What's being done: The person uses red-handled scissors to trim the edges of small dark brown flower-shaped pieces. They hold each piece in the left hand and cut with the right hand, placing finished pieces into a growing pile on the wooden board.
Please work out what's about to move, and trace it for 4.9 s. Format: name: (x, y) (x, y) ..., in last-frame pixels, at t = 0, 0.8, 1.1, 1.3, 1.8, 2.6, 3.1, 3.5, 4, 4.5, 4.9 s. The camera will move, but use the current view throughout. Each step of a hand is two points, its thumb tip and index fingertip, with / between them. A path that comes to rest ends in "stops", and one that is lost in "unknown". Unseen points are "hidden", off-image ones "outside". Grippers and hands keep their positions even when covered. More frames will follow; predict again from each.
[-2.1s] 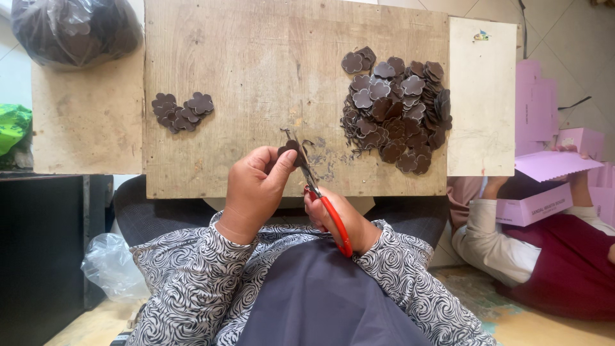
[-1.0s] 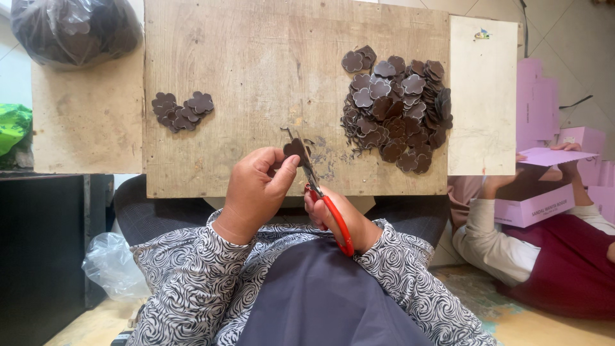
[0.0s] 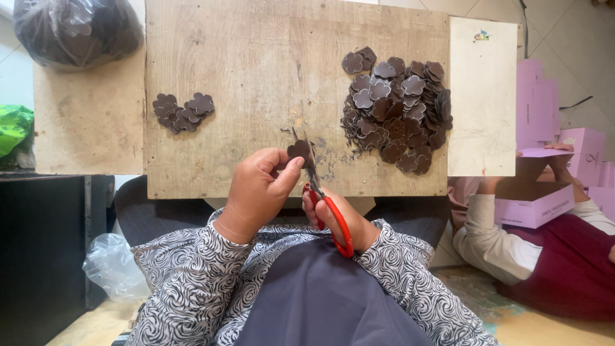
dark brown flower-shaped piece: (299, 152) (295, 154) (298, 155) (298, 154) (298, 153) (297, 155) (297, 159) (300, 160) (305, 168) (302, 168) (299, 168)
left hand: (300, 161)/(290, 167) (298, 164)/(295, 170) (300, 165)/(295, 167) (300, 164)/(296, 165) (300, 163)/(297, 167) (299, 163)/(296, 156) (300, 165)/(299, 162) (298, 162)/(298, 159) (303, 168)/(305, 166) stops

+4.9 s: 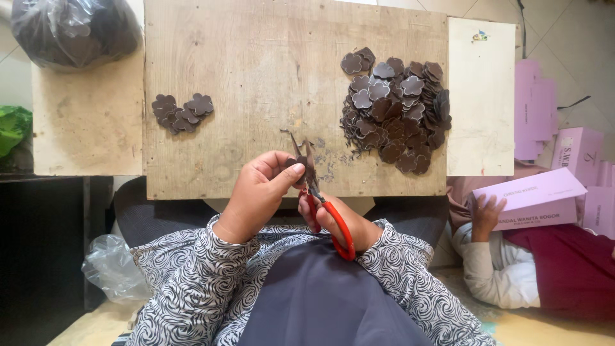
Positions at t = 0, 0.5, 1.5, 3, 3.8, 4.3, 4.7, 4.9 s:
red-handled scissors: (312, 187) (316, 182) (317, 180) (311, 183) (310, 182) (308, 182) (320, 173) (345, 169)
dark brown flower-shaped piece: (299, 168) (304, 161) (305, 159) (288, 161) (285, 158) (284, 158) (274, 147) (205, 118)
left hand: (299, 167)/(302, 168) (303, 163)/(304, 162) (303, 159)/(304, 159) (288, 158)/(289, 157) (285, 157)/(287, 155) (286, 157)/(288, 156) (275, 149)/(278, 140) (215, 118)/(201, 103)
right hand: (322, 212)/(305, 215) (320, 201)/(306, 207) (315, 195)/(308, 203) (312, 199)/(312, 213) (308, 203)/(308, 206) (310, 198)/(309, 210) (317, 188)/(317, 199) (335, 178)/(334, 192)

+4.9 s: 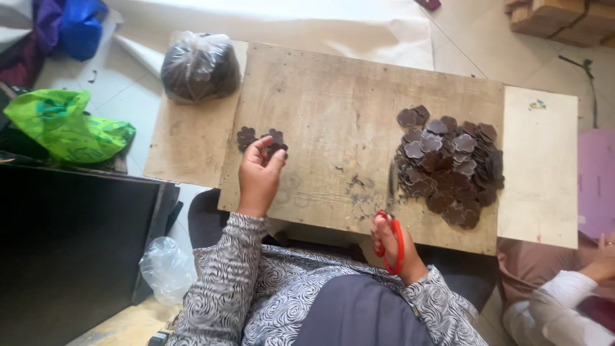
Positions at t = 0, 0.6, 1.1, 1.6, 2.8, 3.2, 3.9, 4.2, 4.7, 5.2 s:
red-handled scissors: (390, 211) (426, 210) (456, 206) (455, 207) (454, 157) (476, 164) (439, 191) (460, 210) (449, 206) (453, 200)
dark brown flower-shaped piece: (276, 149) (268, 146) (261, 143) stops
dark brown flower-shaped piece: hidden hidden hidden hidden (402, 160) (376, 170) (377, 190) (379, 203) (376, 200) (378, 189)
left hand: (283, 150)/(273, 137) (312, 167)/(271, 132) (377, 214)/(351, 153) (419, 180)/(400, 138) (390, 165)/(389, 162) (351, 181)/(352, 148) (369, 192)/(369, 187) (366, 200)/(379, 190) (365, 199)/(364, 189) (364, 193)/(360, 189)
right hand: (379, 218)/(377, 231) (416, 216)/(405, 223) (449, 213)/(433, 220) (443, 210)/(428, 217) (446, 166)/(425, 180) (402, 179)/(423, 179) (395, 206)/(398, 208) (392, 213)/(411, 214) (385, 212)/(405, 213) (387, 204)/(406, 208)

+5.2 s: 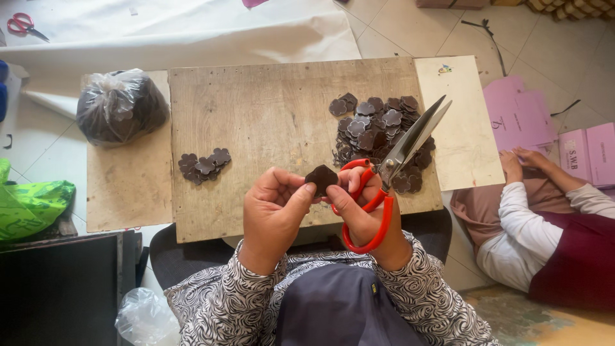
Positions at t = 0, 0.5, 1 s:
red-handled scissors: (386, 171) (369, 185) (387, 174)
dark brown flower-shaped piece: (321, 180) (321, 176) (306, 175)
left hand: (309, 187)/(304, 184) (309, 181)/(325, 154) (274, 173)/(309, 151)
right hand: (333, 191)/(351, 190) (324, 200)/(344, 198) (341, 190)/(355, 187)

